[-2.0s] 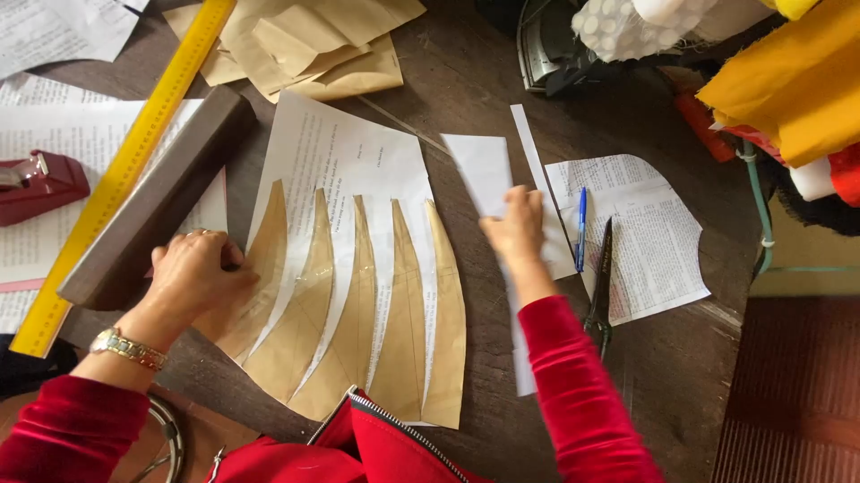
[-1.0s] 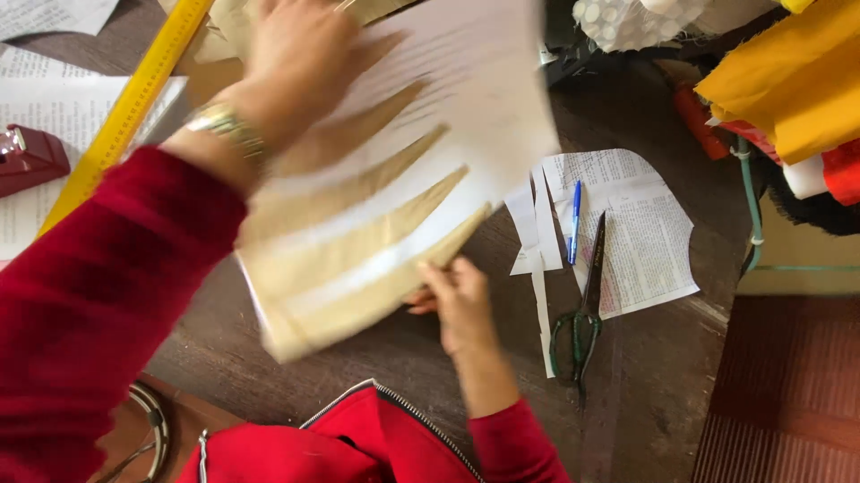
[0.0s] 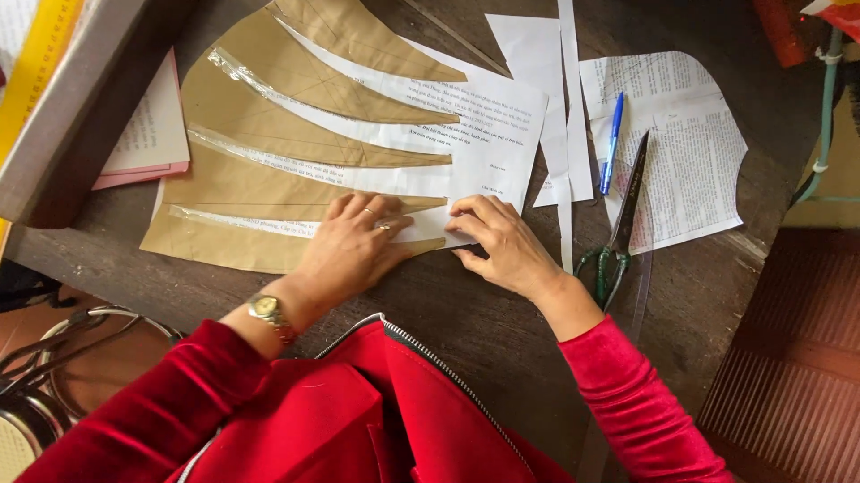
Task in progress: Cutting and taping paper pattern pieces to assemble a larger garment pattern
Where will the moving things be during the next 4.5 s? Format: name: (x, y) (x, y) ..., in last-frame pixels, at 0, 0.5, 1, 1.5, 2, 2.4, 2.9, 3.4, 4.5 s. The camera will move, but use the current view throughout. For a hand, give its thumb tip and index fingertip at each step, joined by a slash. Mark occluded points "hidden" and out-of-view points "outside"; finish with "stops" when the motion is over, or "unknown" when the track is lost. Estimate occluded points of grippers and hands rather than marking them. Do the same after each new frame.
left hand: (413, 254)/(408, 223) (398, 272)/(404, 224) (398, 270)/(411, 214) (420, 256)/(415, 215) (425, 247)/(419, 209) (428, 247)/(421, 207) (429, 237)/(420, 219) stops
right hand: (459, 253)/(451, 230) (536, 235)/(543, 219) (604, 278)/(633, 255) (468, 241)/(461, 213) (468, 234)/(462, 214) (465, 227)/(459, 212) (473, 225)/(463, 211) (517, 212)/(523, 190) (454, 224)/(459, 205)

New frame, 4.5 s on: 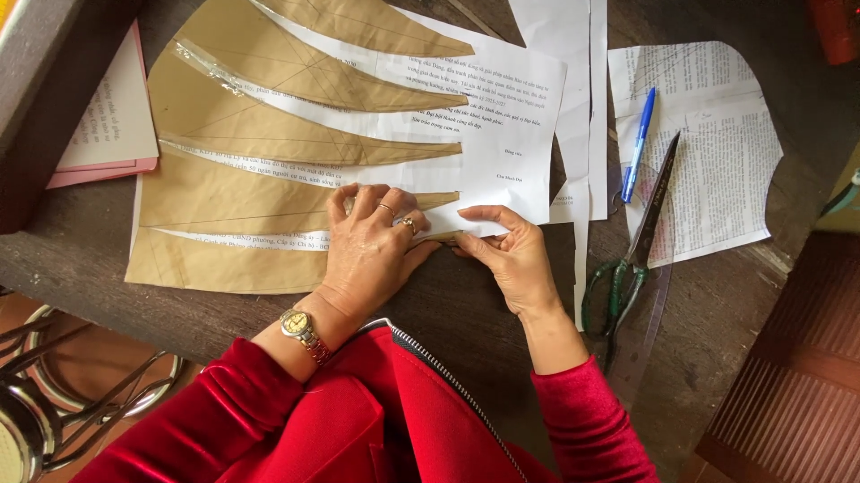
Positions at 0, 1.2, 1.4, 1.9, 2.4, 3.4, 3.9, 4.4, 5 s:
brown slashed pattern taped on white printed sheet: (347, 141) (350, 143) (350, 143) (353, 146) (356, 147) (349, 148) (350, 149) (354, 148) (367, 142)
left hand: (430, 245)/(418, 230) (433, 240)/(417, 231) (432, 243)/(418, 231) (411, 257)/(398, 231) (415, 249)/(396, 238) (379, 264)/(364, 243) (383, 254)/(367, 246) (360, 276)/(342, 225) (199, 257)/(154, 199)
right hand: (458, 236)/(464, 212) (454, 230)/(457, 225) (454, 227)/(455, 227) (454, 230)/(456, 232) (454, 230)/(455, 232) (424, 238)/(428, 241) (421, 235)/(425, 240) (393, 241)/(398, 245) (422, 235)/(425, 237)

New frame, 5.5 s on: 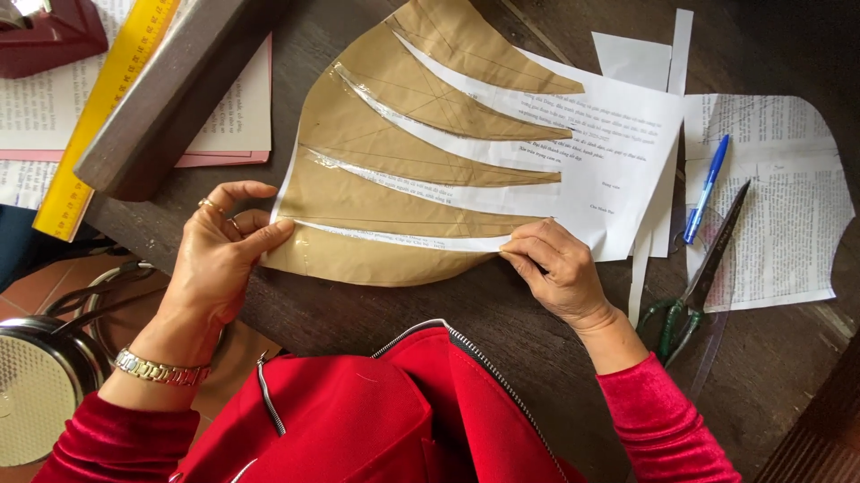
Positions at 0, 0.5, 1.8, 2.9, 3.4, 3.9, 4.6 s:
brown slashed pattern taped on white printed sheet: (468, 154) (475, 152) (480, 157) (480, 160) (480, 161) (482, 152) (485, 150)
left hand: (290, 224)/(271, 192) (451, 266)/(446, 242) (450, 260)/(445, 243) (415, 266)/(413, 226) (332, 235)/(304, 216) (302, 249)/(346, 227) (457, 258)/(460, 243)
right hand: (503, 247)/(505, 252) (503, 245)/(505, 250) (475, 245)/(480, 249) (460, 251)/(463, 248) (453, 269)/(461, 239) (451, 255)/(463, 223) (464, 249)/(464, 234)

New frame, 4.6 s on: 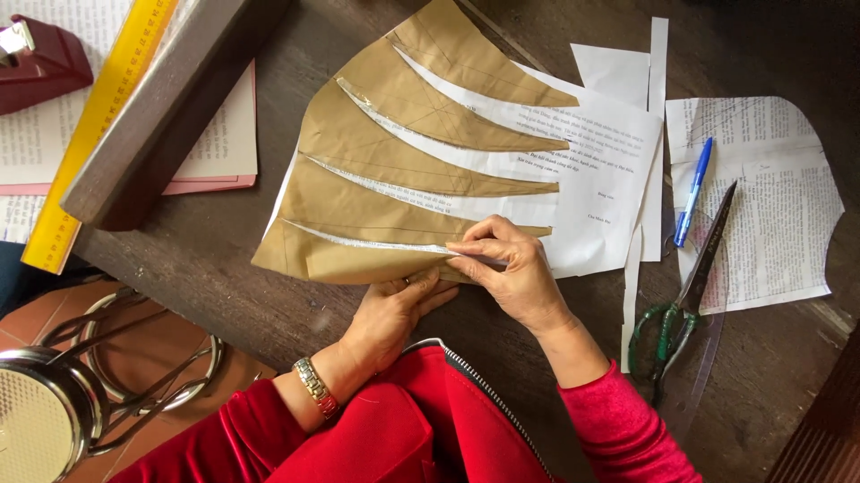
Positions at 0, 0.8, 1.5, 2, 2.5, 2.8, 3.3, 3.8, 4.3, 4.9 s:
brown slashed pattern taped on white printed sheet: (464, 161) (484, 156) (480, 156) (484, 152) (489, 157) (488, 155) (487, 158) (484, 158) (487, 157) (500, 153)
left hand: (441, 270)/(445, 254) (409, 270)/(402, 207) (323, 227)/(304, 173) (432, 263)/(418, 248) (426, 254)/(414, 250) (427, 247)/(414, 247) (449, 252)/(435, 252) (411, 270)/(397, 252) (418, 255)/(402, 251) (408, 279)/(401, 220)
right hand: (447, 261)/(446, 246) (463, 246)/(461, 246) (474, 248)/(472, 248) (465, 248)/(465, 250) (466, 248)/(467, 253) (457, 253)/(461, 250) (454, 250)/(460, 258) (458, 253)/(462, 263) (441, 255)/(446, 250) (438, 242)/(440, 247)

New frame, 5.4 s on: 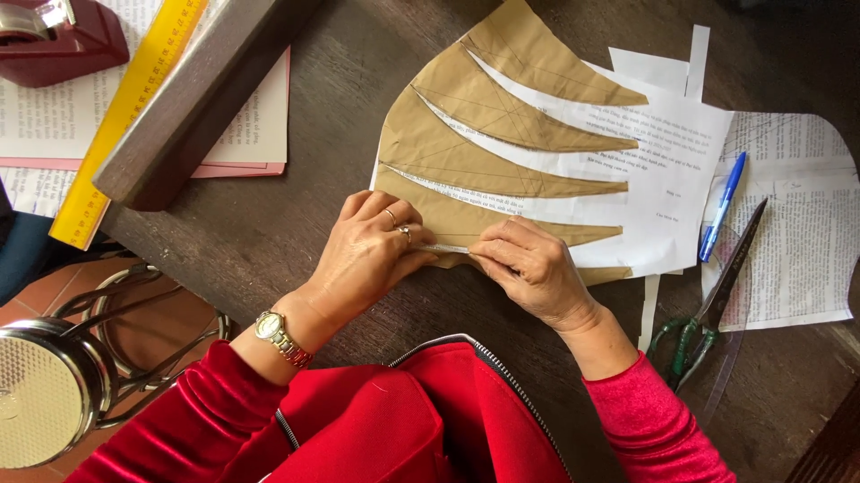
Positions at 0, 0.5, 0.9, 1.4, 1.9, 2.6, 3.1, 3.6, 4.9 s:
brown slashed pattern taped on white printed sheet: (544, 158) (542, 159) (549, 155) (549, 161) (551, 154) (531, 140) (481, 148) (476, 149) (460, 153)
left hand: (437, 259)/(427, 245) (438, 249)/(428, 245) (393, 250)/(366, 193) (407, 260)/(404, 229) (417, 256)/(408, 236) (426, 257)/(414, 254) (471, 280)/(486, 230) (483, 236)/(472, 243) (504, 251)/(494, 247)
right hand: (470, 250)/(472, 257) (446, 246)/(449, 252) (454, 248)/(457, 253) (452, 248)/(451, 252) (454, 246)/(457, 254) (455, 255)/(458, 251) (543, 265)/(553, 236) (554, 267)/(560, 244) (559, 241)/(569, 239)

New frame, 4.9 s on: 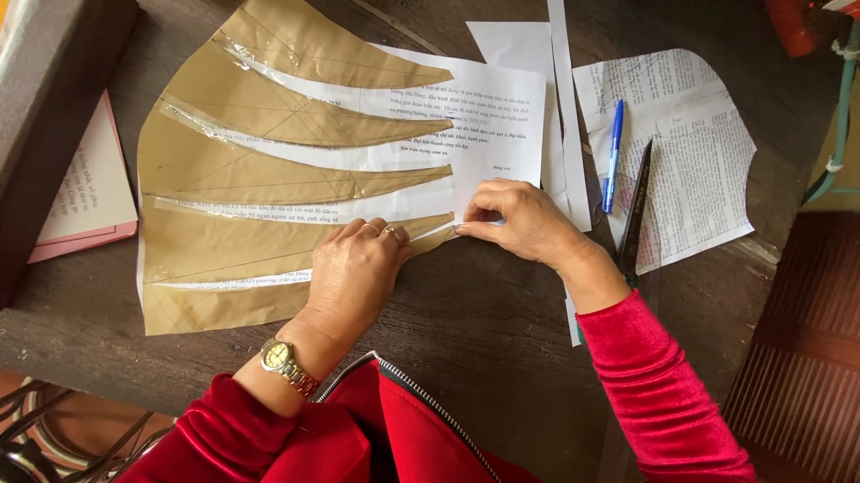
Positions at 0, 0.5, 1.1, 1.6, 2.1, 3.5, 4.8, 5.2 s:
left hand: (409, 253)/(398, 251) (405, 253)/(392, 253) (382, 256)/(373, 256) (411, 245)/(397, 245) (420, 246)/(403, 249) (422, 248)/(410, 238) (408, 267)/(413, 265) (422, 251)/(418, 245)

